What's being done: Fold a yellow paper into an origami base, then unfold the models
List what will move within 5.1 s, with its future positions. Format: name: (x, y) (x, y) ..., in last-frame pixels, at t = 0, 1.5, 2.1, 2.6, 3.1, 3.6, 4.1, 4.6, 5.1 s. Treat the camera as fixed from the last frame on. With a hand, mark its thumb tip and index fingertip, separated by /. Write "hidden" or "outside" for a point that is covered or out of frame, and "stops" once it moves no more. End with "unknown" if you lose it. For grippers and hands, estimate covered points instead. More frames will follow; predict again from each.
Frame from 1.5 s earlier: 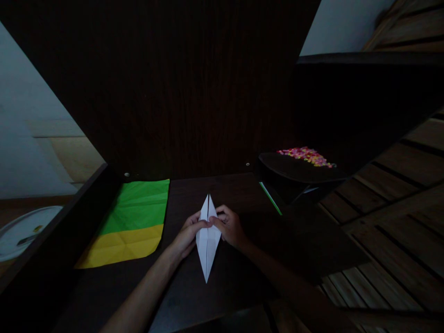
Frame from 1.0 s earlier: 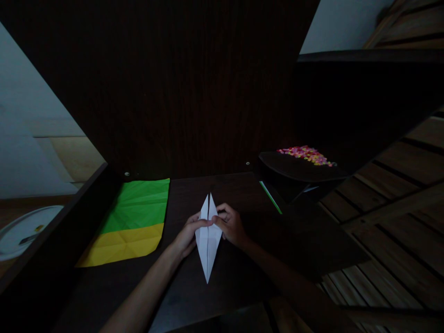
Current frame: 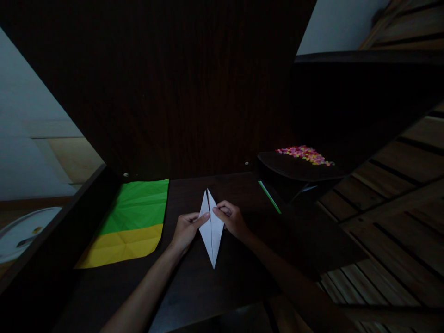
white origami paper: (211, 228) (211, 228) (213, 232) (212, 233) (207, 227) (212, 213) (210, 216) (211, 214) (214, 216)
left hand: (211, 215)/(211, 221) (207, 210)/(208, 216) (212, 215)/(211, 218) (214, 217)/(211, 220) (207, 211)/(203, 206) (208, 213)/(210, 210) (208, 212)/(210, 213) (207, 215)/(209, 213) (207, 220)/(210, 219)
right hand: (214, 210)/(216, 213) (215, 212)/(219, 222) (216, 209)/(221, 220) (215, 209)/(220, 220) (212, 216)/(213, 219) (215, 210)/(216, 212) (214, 211)/(216, 214) (215, 214)/(215, 207) (216, 219)/(215, 217)

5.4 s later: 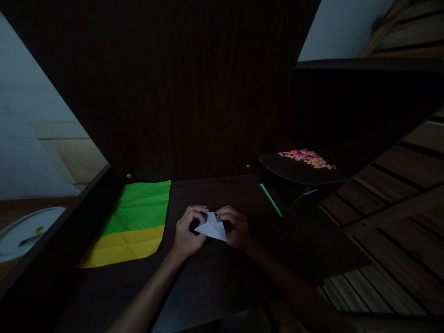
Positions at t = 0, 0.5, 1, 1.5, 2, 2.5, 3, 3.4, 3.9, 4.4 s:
white origami paper: (212, 227) (212, 228) (212, 215) (210, 217) (212, 215) (211, 215) (211, 215) (210, 212) (209, 213) (210, 218)
left hand: (208, 225)/(206, 223) (207, 221)/(209, 214) (209, 218)/(205, 217) (208, 215)/(204, 211) (210, 216)/(207, 210) (209, 216)/(205, 209) (209, 216)/(203, 207) (207, 213)/(200, 204) (207, 215)/(201, 210) (200, 213)/(205, 214)
right hand: (216, 226)/(216, 224) (219, 222)/(217, 223) (219, 214)/(224, 207) (217, 215)/(222, 203) (217, 211)/(223, 201) (215, 216)/(220, 202) (216, 216)/(220, 203) (216, 212)/(219, 202) (216, 213)/(218, 204) (223, 209)/(219, 213)

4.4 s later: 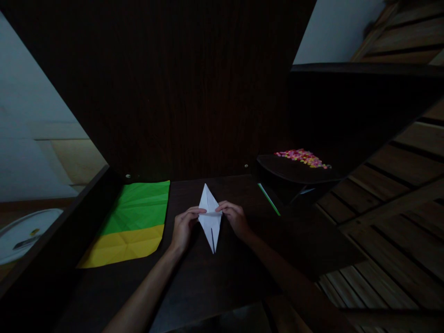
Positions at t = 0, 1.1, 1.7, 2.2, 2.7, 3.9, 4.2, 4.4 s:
white origami paper: (210, 216) (212, 206) (213, 202) (208, 199) (212, 200) (206, 199) stops
left hand: (199, 212)/(204, 213) (209, 218)/(206, 207) (209, 213)/(209, 210) (206, 212)/(205, 209) (206, 213)/(207, 210) (193, 211)/(199, 205) (200, 209)/(202, 208) (201, 209)/(202, 209)
right hand: (221, 208)/(218, 212) (219, 207)/(219, 206) (224, 207)/(218, 203) (216, 212)/(216, 207) (220, 210)/(219, 207) (217, 212)/(216, 209) (217, 209)/(216, 212) (217, 208)/(215, 207)

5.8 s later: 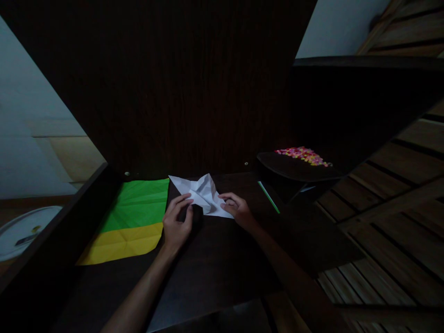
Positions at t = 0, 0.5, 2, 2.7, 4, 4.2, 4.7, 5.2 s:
white origami paper: (203, 196) (206, 201) (215, 192) (211, 224) stops
left hand: (191, 206)/(194, 202) (197, 205)/(191, 204) (194, 207)/(195, 200) (215, 264)/(222, 249) (215, 232)/(208, 207) (212, 232)/(204, 208) (204, 243)/(196, 218) (188, 268)/(188, 242)
right hand: (220, 206)/(219, 198) (217, 209)/(217, 195) (244, 191)/(237, 192) (253, 188)/(250, 188) (219, 205)/(223, 192) (223, 201)/(224, 190) stops

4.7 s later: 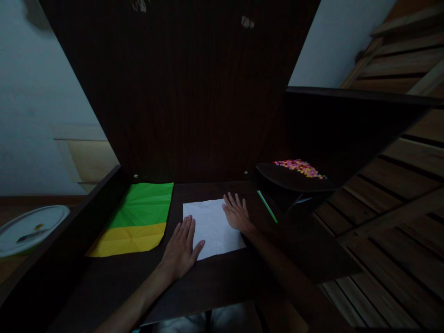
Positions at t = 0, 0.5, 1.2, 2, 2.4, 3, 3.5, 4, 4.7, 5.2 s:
left hand: (203, 244)/(196, 220) (187, 266)/(189, 241) (224, 261)/(236, 246) (225, 283)/(237, 244) (227, 296)/(244, 262) (204, 221)/(203, 209) (211, 227)/(202, 208) (213, 235)/(202, 208) (213, 246)/(204, 209) (213, 239)/(205, 209)
right hand: (224, 206)/(224, 196) (223, 205)/(223, 196) (197, 220)/(186, 213) (187, 210)/(180, 201) (187, 206)/(181, 197) (197, 197)/(190, 190) (204, 215)/(201, 202) (220, 205)/(221, 194) (209, 236)/(208, 213) (222, 256)/(222, 218)

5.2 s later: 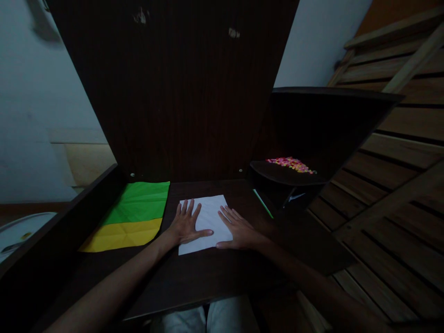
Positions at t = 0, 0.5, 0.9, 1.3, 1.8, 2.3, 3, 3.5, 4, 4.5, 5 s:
white origami paper: (205, 223) (205, 223) (213, 226) (209, 228) (148, 204) (142, 203) stops
left hand: (209, 233)/(201, 205) (195, 206)/(190, 197) (184, 205)/(181, 199) (185, 203)/(183, 197) (147, 182)/(145, 176) (164, 200)/(155, 194) (159, 200)/(149, 191) (163, 201)/(151, 190) (159, 194)/(152, 184) (161, 196)/(146, 186) (161, 196)/(146, 186)
right hand: (218, 248)/(218, 212) (231, 212)/(228, 201) (231, 205)/(227, 197) (229, 210)/(227, 202) (226, 215)/(224, 207) (226, 216)/(223, 210) (224, 220)/(221, 214) stops

